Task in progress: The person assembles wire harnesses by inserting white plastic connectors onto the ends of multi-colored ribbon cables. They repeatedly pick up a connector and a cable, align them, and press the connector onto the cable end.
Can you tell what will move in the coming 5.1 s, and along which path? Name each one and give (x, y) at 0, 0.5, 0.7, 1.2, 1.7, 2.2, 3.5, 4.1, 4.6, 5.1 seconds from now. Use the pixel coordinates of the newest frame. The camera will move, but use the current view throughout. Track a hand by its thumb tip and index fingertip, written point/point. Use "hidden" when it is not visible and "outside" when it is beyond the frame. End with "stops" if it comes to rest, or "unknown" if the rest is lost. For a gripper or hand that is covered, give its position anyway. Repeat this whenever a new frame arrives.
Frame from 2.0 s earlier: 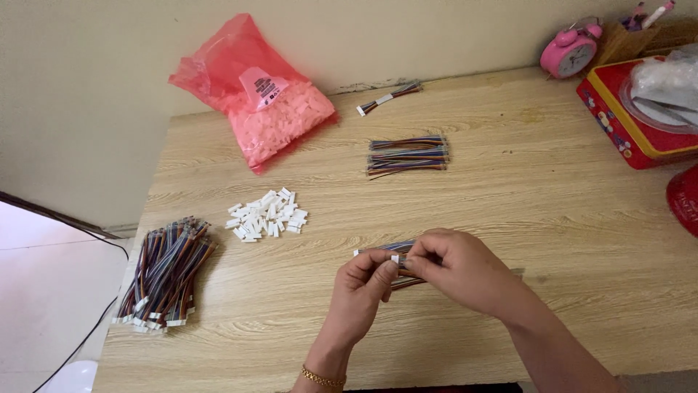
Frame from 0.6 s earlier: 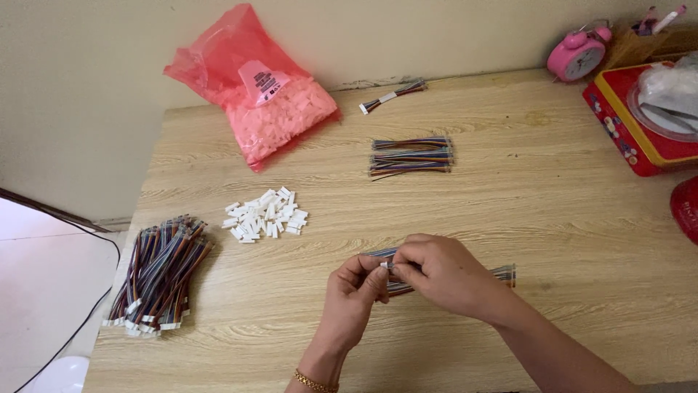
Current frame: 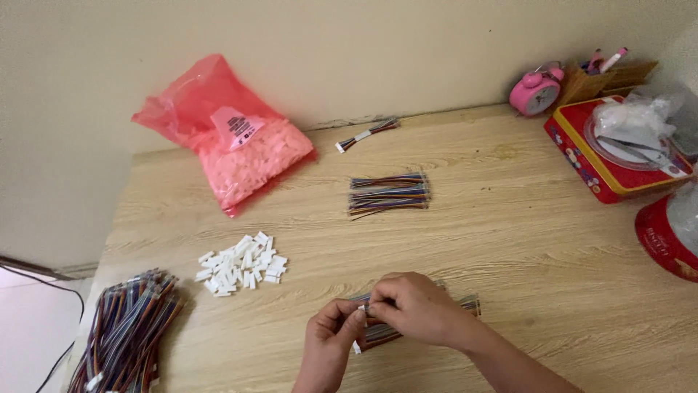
multicolored ribbon cable with white connector: (406, 310) (396, 286) (396, 286) (396, 286) hidden hidden hidden hidden hidden hidden
multicolored ribbon cable: hidden (384, 192) (386, 194) (399, 186) (346, 261) (347, 279) (373, 301) (377, 296) stops
left hand: (362, 312)/(367, 311) (342, 297)/(341, 289) (342, 302)/(337, 292) (369, 293)/(369, 284) (387, 276)/(396, 280) (363, 281)/(374, 294) (358, 289)/(363, 299) (357, 292)/(367, 293) (339, 289)/(365, 287) (359, 299)/(365, 304)
right hand: (371, 310)/(379, 308) (409, 195)/(413, 193) (410, 188)/(431, 178) (444, 196)/(444, 195) (406, 269)/(400, 267) (410, 277)/(408, 274) (381, 306)/(381, 303) (390, 301)/(388, 301) (380, 295)/(378, 302) (378, 298)/(379, 306)

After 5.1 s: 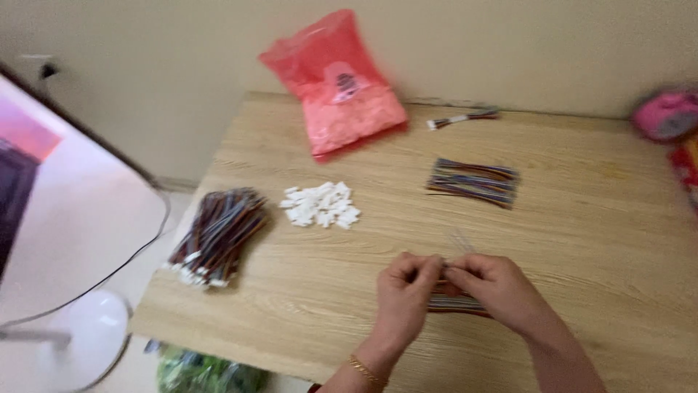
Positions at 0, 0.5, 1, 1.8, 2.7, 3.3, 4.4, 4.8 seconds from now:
multicolored ribbon cable: (454, 265) (449, 270) (452, 274) (462, 285) (474, 302) (478, 314) (479, 317) (480, 320)
white plastic connector: hidden hidden hidden (367, 266) (424, 286) (430, 292) stops
left hand: (436, 263)/(440, 270) (345, 222)/(337, 215) (348, 236)/(343, 236) (362, 268)/(364, 263) (418, 282)/(427, 269) (423, 288)/(434, 274) (426, 295)/(434, 282) (426, 295)/(434, 282)
right hand: (450, 271)/(446, 280) (443, 270)/(444, 283) (447, 272)/(445, 284) (455, 289)/(452, 298) (451, 302)/(457, 316) (450, 315)/(463, 329) (450, 314)/(466, 324) (448, 318)/(464, 321)

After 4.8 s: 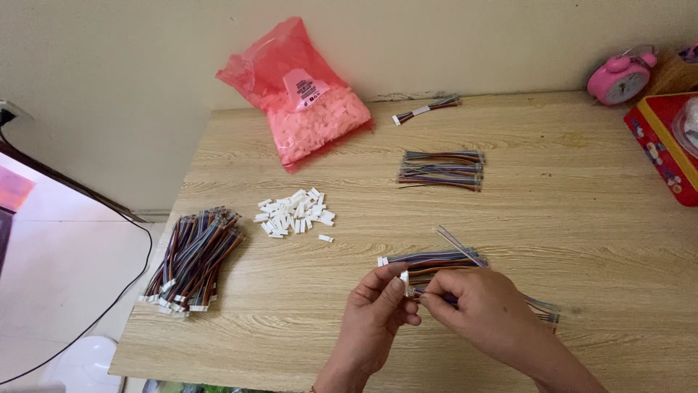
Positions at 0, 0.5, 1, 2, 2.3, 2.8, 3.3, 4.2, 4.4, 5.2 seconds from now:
left hand: (400, 282)/(407, 268) (400, 282)/(408, 267) (406, 285)/(411, 271) (402, 285)/(409, 268) (400, 280)/(409, 267) (400, 283)/(408, 267) (405, 288)/(410, 270) (412, 288)/(416, 273) (414, 288)/(417, 273) (413, 283)/(417, 279)
right hand: (421, 301)/(436, 301) (422, 300)/(435, 298) (431, 296)/(435, 308) (431, 299)/(436, 303) (425, 298)/(434, 299) (428, 298)/(434, 303) (430, 299)/(436, 304) (433, 293)/(437, 292) (429, 297)/(439, 302) (427, 293)/(435, 294)

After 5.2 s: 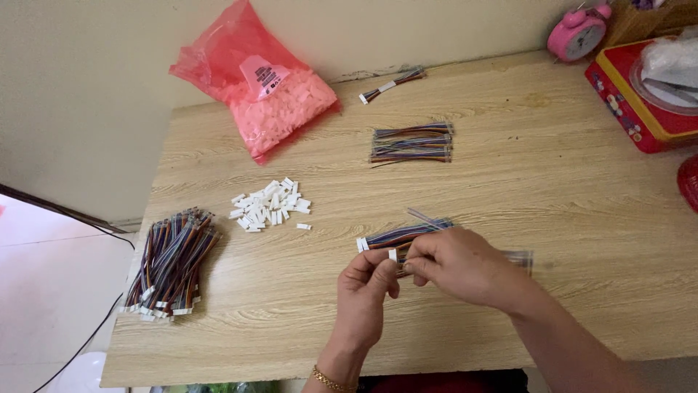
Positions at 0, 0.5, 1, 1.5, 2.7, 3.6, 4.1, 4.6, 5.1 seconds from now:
multicolored ribbon cable: (438, 261) (440, 262) (436, 262) (430, 260) (405, 253) (396, 245) (392, 244) (405, 253) (407, 256)
white plastic connector: (393, 257) (400, 255) (396, 255) (391, 256) (345, 245) (331, 225) (338, 228) (342, 231) (371, 243)
left hand: (392, 262)/(396, 258) (397, 260)/(401, 255) (395, 260)/(400, 256) (385, 256)/(393, 251) (341, 247)/(350, 239) (387, 236)/(391, 248) (410, 246)/(421, 248) (347, 234)/(357, 234) (391, 243)/(401, 245)
right hand: (405, 269)/(414, 270) (411, 270)/(422, 272) (405, 269)/(419, 275) (401, 265)/(410, 273) (444, 247)/(448, 247) (427, 247)/(432, 250) (431, 250)/(435, 254) (451, 249)/(451, 257) (402, 248)/(398, 243)

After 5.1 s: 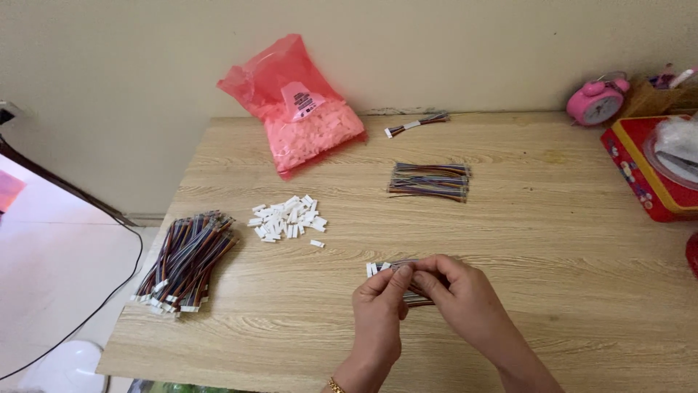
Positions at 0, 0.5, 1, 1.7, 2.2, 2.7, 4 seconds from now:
right hand: (416, 275)/(411, 270) (419, 279)/(421, 276) (419, 280)/(423, 277) (421, 278)/(422, 279) (423, 280)/(423, 283) (425, 279)/(424, 291) (433, 286)/(434, 289)

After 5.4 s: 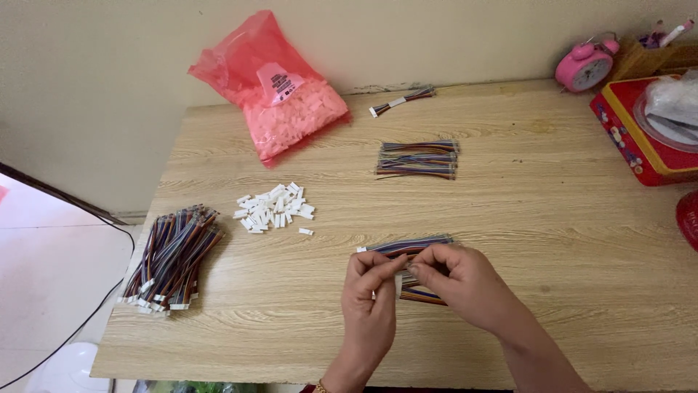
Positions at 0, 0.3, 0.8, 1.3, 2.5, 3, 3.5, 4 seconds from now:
left hand: (393, 273)/(405, 257) (386, 267)/(396, 260) (392, 262)/(394, 270) (389, 281)/(396, 281) (390, 273)/(393, 259) (400, 283)/(401, 268) (385, 271)/(394, 266) (383, 270)/(391, 270)

